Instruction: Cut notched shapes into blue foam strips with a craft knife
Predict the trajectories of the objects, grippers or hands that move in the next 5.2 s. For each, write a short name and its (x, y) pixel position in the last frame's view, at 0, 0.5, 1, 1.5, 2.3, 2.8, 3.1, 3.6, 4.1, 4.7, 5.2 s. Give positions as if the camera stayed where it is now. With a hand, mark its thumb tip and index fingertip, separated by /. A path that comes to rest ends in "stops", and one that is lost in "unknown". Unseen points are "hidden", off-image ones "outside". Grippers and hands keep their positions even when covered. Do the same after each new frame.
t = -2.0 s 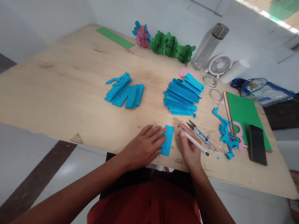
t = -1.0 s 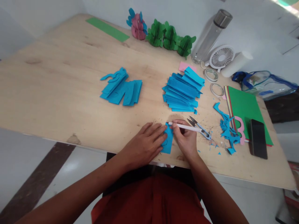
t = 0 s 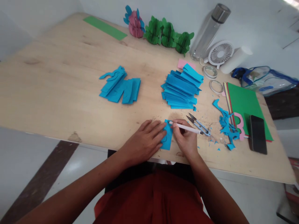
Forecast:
white pen with black end: (185, 128) (187, 133) (187, 136) (189, 141) (188, 146) (190, 143) stops
right hand: (174, 124)/(171, 124) (175, 128)/(173, 128) (175, 131)/(173, 130) (177, 135)/(174, 133) (177, 139)/(174, 137) (178, 137)/(175, 135) (177, 136)/(175, 134) (177, 136)/(175, 135) (177, 137)/(175, 136) (176, 139)/(173, 138) (176, 139)/(174, 138)

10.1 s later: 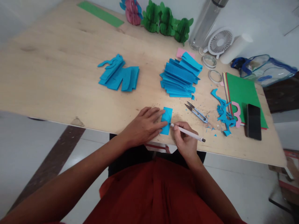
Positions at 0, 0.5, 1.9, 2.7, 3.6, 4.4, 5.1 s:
white pen with black end: (187, 132) (188, 133) (188, 137) (188, 141) (180, 146) (187, 145) (179, 145)
right hand: (176, 127)/(173, 127) (176, 128)/(173, 128) (176, 131)/(173, 132) (176, 135)/(173, 134) (171, 136)/(166, 128) (175, 136)/(169, 131) (167, 138)/(163, 138)

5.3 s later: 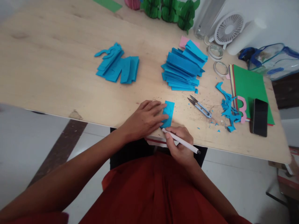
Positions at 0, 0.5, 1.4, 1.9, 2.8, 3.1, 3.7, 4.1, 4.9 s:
right hand: (168, 133)/(164, 133) (169, 133)/(164, 132) (170, 133)/(165, 133) (168, 133)/(164, 133) (171, 132)/(167, 133) (170, 133)/(166, 133) (170, 133)/(166, 133) (171, 133)/(168, 133) (174, 132)/(170, 131)

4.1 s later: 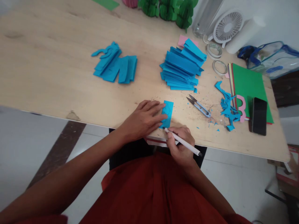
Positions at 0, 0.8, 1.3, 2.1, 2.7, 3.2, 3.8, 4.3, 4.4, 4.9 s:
white pen with black end: (183, 142) (186, 141) (189, 140) (192, 138) (190, 138) (189, 139) (182, 140) (186, 140) (184, 140) (182, 141)
right hand: (171, 133)/(167, 133) (173, 132)/(169, 132) (176, 131)/(172, 130) (178, 130)/(176, 129) (178, 130)/(174, 130) (176, 130)/(172, 131) (170, 132)/(167, 132) (173, 131)/(169, 132) (171, 132)/(167, 132) (170, 132)/(166, 132)

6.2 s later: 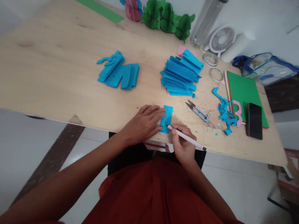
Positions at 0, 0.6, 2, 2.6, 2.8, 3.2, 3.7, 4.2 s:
white pen with black end: (186, 138) (182, 130) (180, 129) (179, 130) (181, 130) (180, 129) (181, 130) (183, 132)
right hand: (174, 130)/(171, 128) (171, 124)/(168, 123) (169, 123)/(166, 122) (168, 123)/(165, 123) (169, 123)/(166, 122) (168, 123)/(166, 123) (170, 124)/(166, 123) (171, 125)/(169, 124)

